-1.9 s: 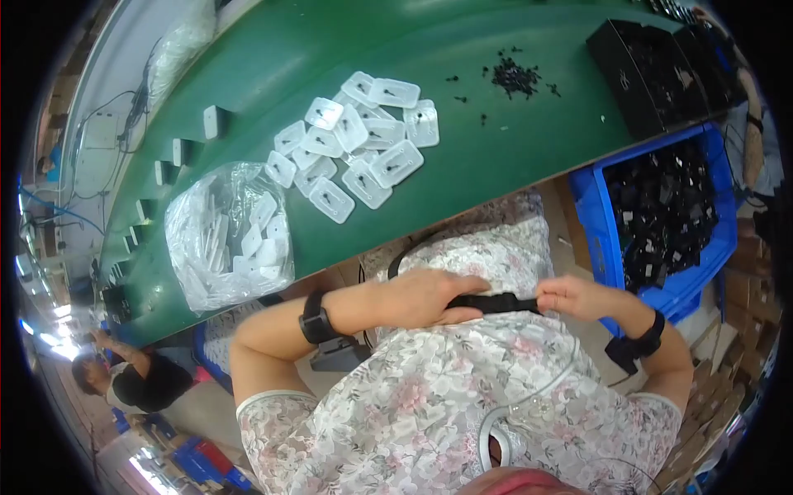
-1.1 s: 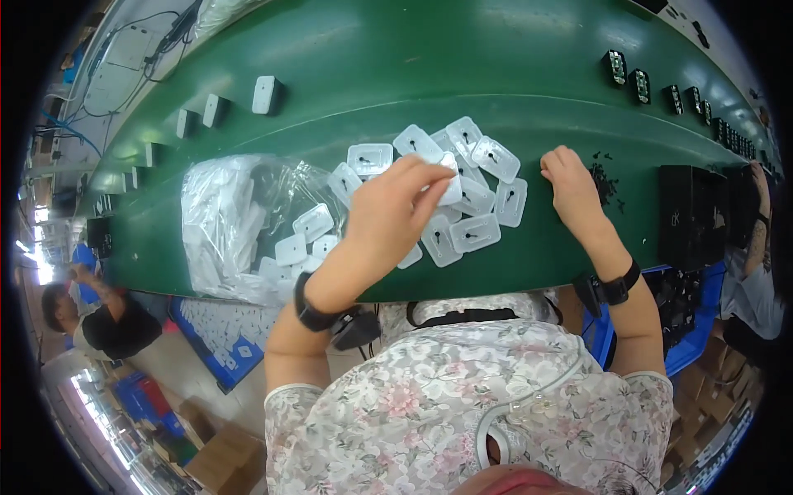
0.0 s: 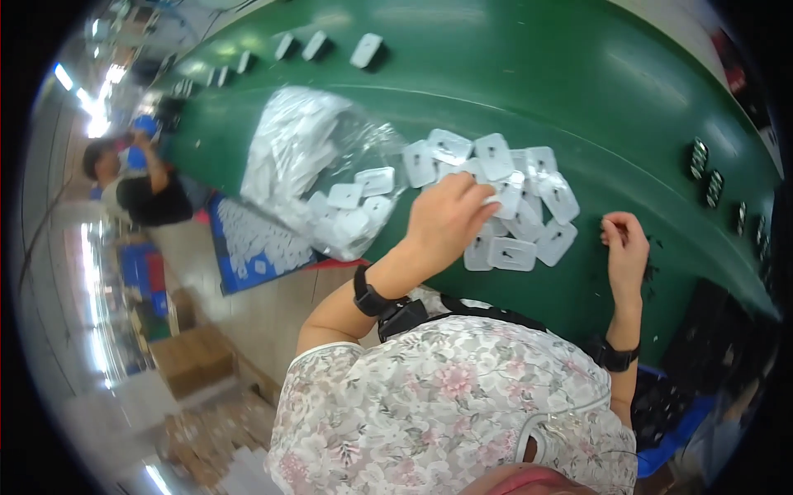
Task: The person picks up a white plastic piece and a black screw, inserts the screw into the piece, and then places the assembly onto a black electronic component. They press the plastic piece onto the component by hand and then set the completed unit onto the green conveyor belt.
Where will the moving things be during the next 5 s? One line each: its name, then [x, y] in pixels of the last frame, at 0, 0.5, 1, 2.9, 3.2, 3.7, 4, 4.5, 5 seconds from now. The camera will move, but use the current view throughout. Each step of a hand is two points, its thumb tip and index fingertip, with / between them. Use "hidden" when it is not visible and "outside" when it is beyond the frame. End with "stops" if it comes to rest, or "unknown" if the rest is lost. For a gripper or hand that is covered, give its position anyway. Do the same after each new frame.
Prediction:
white plastic cover: hidden [382, 174] [470, 189] [604, 216] [596, 215] [595, 219] [594, 228] [612, 188] [573, 97]
black electronic housing: [698, 157] [698, 157] [698, 157] [698, 157] [698, 157] [698, 157] [698, 157] [698, 157] [671, 156]
small black screw: hidden hidden [585, 213] [600, 226] [588, 223] [585, 225] [585, 229] [603, 182] [575, 92]
left hand: [494, 207]/[496, 191] [374, 186]/[371, 159] [465, 211]/[471, 159] [582, 219]/[589, 212] [579, 226]/[587, 218] [578, 227]/[583, 216] [579, 230]/[586, 224] [592, 169]/[595, 151] [585, 80]/[583, 78]
right hand: [608, 221]/[607, 219] [599, 218]/[598, 217] [594, 211]/[592, 205] [610, 235]/[616, 233] [599, 233]/[604, 231] [592, 234]/[603, 231] [594, 240]/[611, 225] [606, 199]/[618, 192] [656, 124]/[676, 127]

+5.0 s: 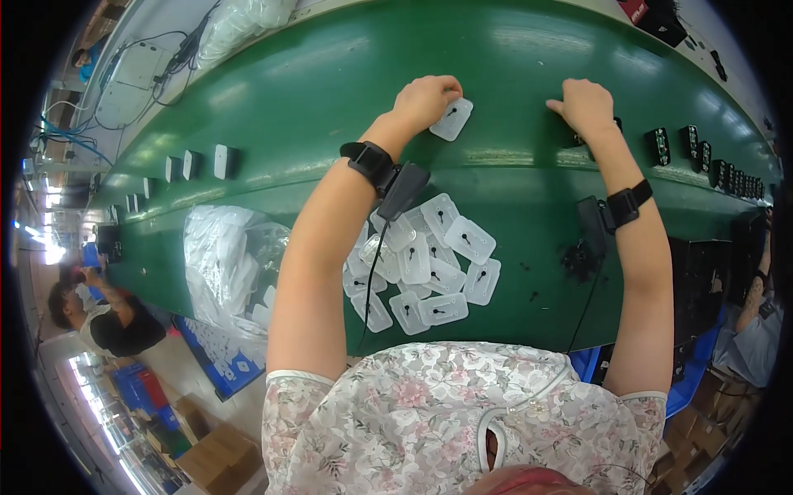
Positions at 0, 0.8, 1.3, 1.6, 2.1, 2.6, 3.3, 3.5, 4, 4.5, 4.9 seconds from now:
white plastic cover: [451, 118] [474, 131] [470, 115] [467, 107] [463, 93] [429, 98] [396, 136] stops
white plastic cover: hidden hidden hidden hidden hidden hidden hidden [290, 289] [318, 268] [397, 279] [471, 287]
black electronic housing: [574, 127] [479, 115] [464, 124] [464, 125] [465, 103] [432, 108] [401, 145] stops
small black screw: hidden hidden hidden hidden hidden hidden [542, 229] [539, 228] [491, 257] [476, 268] [473, 270]
left hand: [458, 96]/[456, 92] [442, 121]/[468, 92] [427, 132]/[470, 105] [436, 136]/[470, 108] [449, 91]/[442, 90] [417, 95]/[393, 92] [283, 287]/[278, 281] [296, 298]/[280, 277] [311, 283]/[307, 267] [470, 270]/[475, 263] [467, 272]/[468, 269]
right hand: [547, 103]/[571, 94] [484, 115]/[483, 95] [478, 127]/[478, 105] [476, 129]/[476, 107] [546, 108]/[546, 89] [572, 262]/[572, 254] [551, 228]/[549, 226] [546, 228]/[546, 226] [502, 251]/[501, 247] [487, 266]/[488, 266] [486, 276]/[489, 273]

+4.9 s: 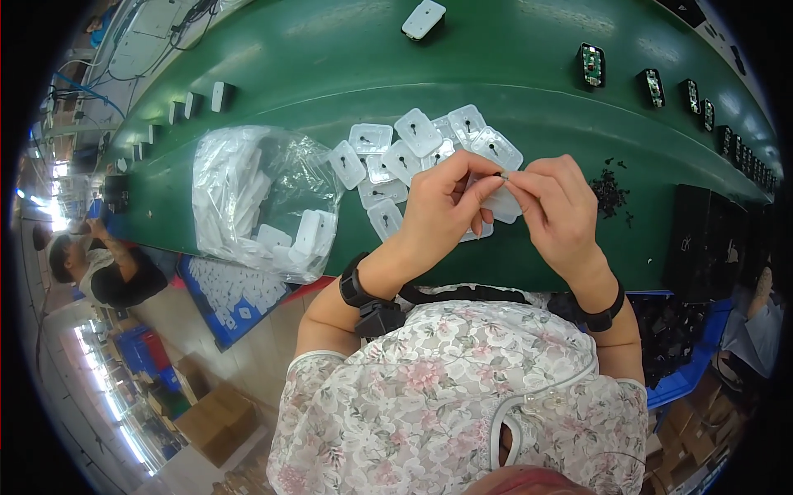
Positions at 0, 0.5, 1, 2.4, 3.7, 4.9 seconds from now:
white plastic cover: [498, 197] [513, 175] [513, 176] [496, 57] [485, 69] hidden
black electronic housing: [591, 66] [591, 66] [591, 66] [576, 68] [505, 66] [504, 74]
small black screw: [501, 174] [500, 173] [499, 178] [490, 62] hidden hidden
left hand: [493, 181]/[494, 178] [491, 184]/[492, 146] [489, 183]/[489, 157] [487, 40]/[482, 41] [456, 75]/[498, 57] [481, 98]/[489, 66]
right hand: [515, 184]/[519, 176] [513, 180]/[522, 180] [514, 184]/[527, 177] [560, 43]/[586, 41] [525, 85]/[515, 55] [521, 83]/[506, 57]

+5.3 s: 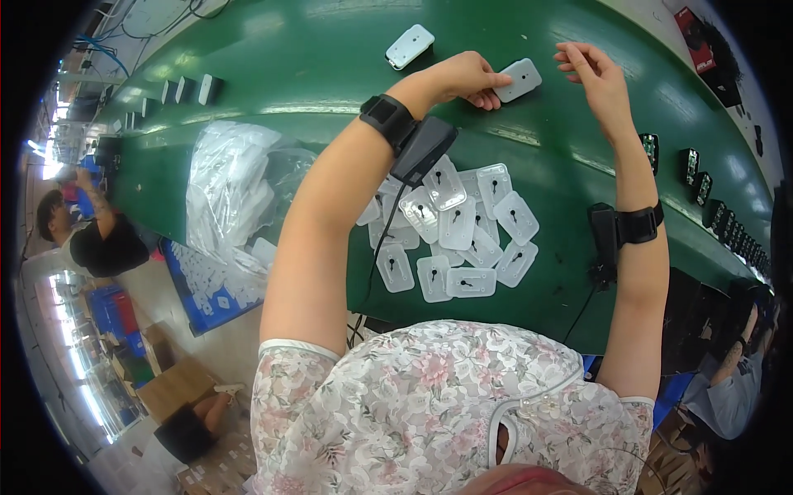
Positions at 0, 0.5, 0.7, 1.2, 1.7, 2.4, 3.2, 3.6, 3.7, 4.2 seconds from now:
white plastic cover: [409, 46] [409, 46] [409, 46] [413, 44] [424, 41] [449, 96] [459, 154] [444, 114] [420, 64] [351, 36]
white plastic cover: [517, 79] [491, 54] [451, 44] stops
black electronic housing: [415, 56] [415, 56] [415, 56] [411, 54] [422, 53] [447, 117] [455, 128] [441, 90] [419, 78] [359, 43]
black electronic housing: [522, 92] [502, 71] [464, 73] stops
small black screw: [522, 77] [506, 53] hidden hidden hidden hidden hidden hidden hidden hidden
left hand: [513, 77]/[500, 95] [498, 61]/[468, 83] [475, 92]/[438, 91] [404, 62]/[389, 45] [405, 60]/[394, 35] [427, 132]/[411, 80] [427, 179]/[421, 115] [418, 131]/[410, 81] [386, 70]/[382, 44] [344, 34]/[346, 48]
right hand: [568, 48]/[557, 45] [517, 5]/[506, 7] [462, 19]/outside [429, 46]/[391, 26] [430, 49]/[408, 21] [459, 142]/[434, 92] [477, 176]/[471, 112] [463, 135]/[455, 71] [473, 89]/[477, 27] [581, 131]/[569, 120]

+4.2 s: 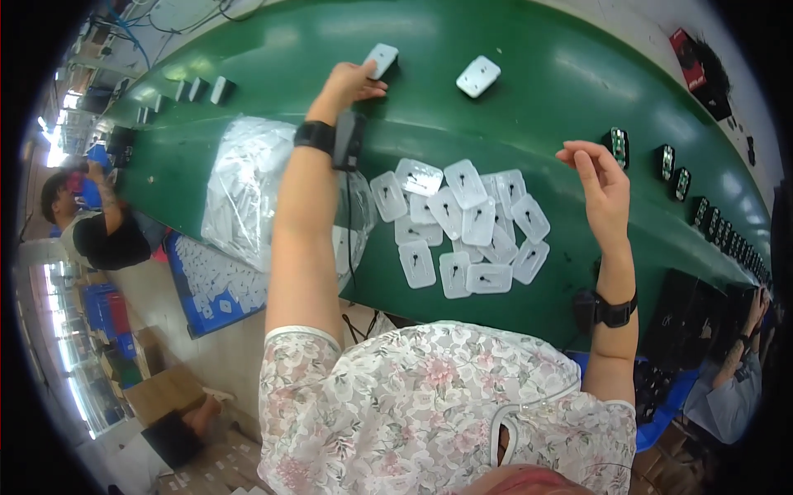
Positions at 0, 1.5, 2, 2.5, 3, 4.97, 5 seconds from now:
white plastic cover: [380, 61] [363, 79] stops
white plastic cover: hidden [320, 224] [503, 248] [529, 209] [540, 201] [546, 225] [546, 226]
black electronic housing: [388, 68] [373, 87] stops
small black screw: hidden [610, 232] hidden hidden hidden [537, 230] [537, 231]
left hand: [376, 58]/[375, 71] [329, 223]/[324, 210] [488, 248]/[500, 233] [530, 217]/[533, 206] [535, 220]/[536, 212] [533, 238]/[532, 230] [533, 239]/[532, 231]
right hand: [576, 152]/[566, 144] [613, 239]/[616, 231] [606, 226]/[609, 224] [577, 215]/[581, 203] [540, 210]/[553, 191] [543, 237]/[547, 241] [542, 238]/[547, 241]

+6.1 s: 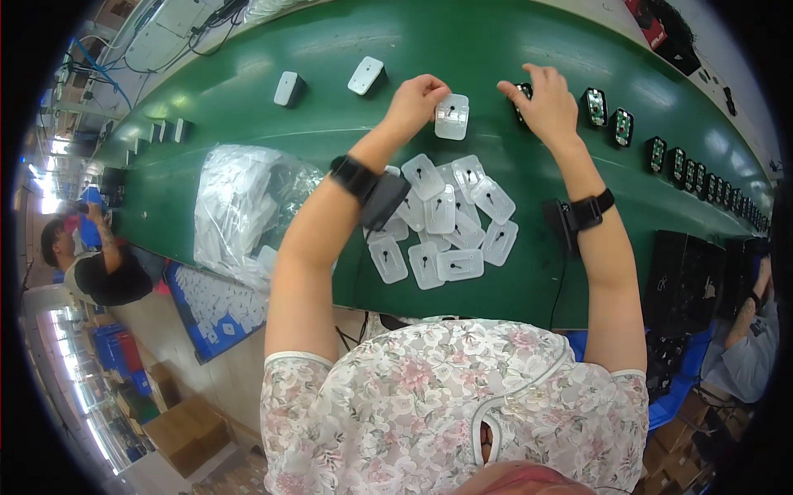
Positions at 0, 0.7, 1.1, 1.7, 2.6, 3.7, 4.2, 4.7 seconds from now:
white plastic cover: [452, 116] [483, 112] hidden hidden [438, 76] [414, 105] stops
black electronic housing: [524, 104] [520, 99] [486, 113] [489, 118] [445, 87] [421, 115] stops
small black screw: [452, 109] [483, 113] hidden hidden hidden hidden hidden hidden
small black screw: hidden hidden hidden hidden hidden [538, 205] [496, 226] [470, 242]
clear bag of white covers: [250, 213] [250, 213] [250, 213] [250, 213] [250, 213] [273, 212] [268, 216] [275, 220]
left hand: [445, 89]/[444, 92] [474, 119]/[482, 89] [444, 120]/[475, 102] [471, 136]/[472, 111] [418, 70]/[393, 77] [356, 250]/[324, 241] [312, 249]/[308, 245] [322, 242]/[315, 238]
right hand: [505, 87]/[525, 71] [528, 110]/[529, 87] [488, 120]/[488, 99] [488, 115]/[487, 94] [607, 207]/[611, 202] [543, 210]/[543, 206] [500, 225]/[501, 221] [478, 239]/[478, 235]

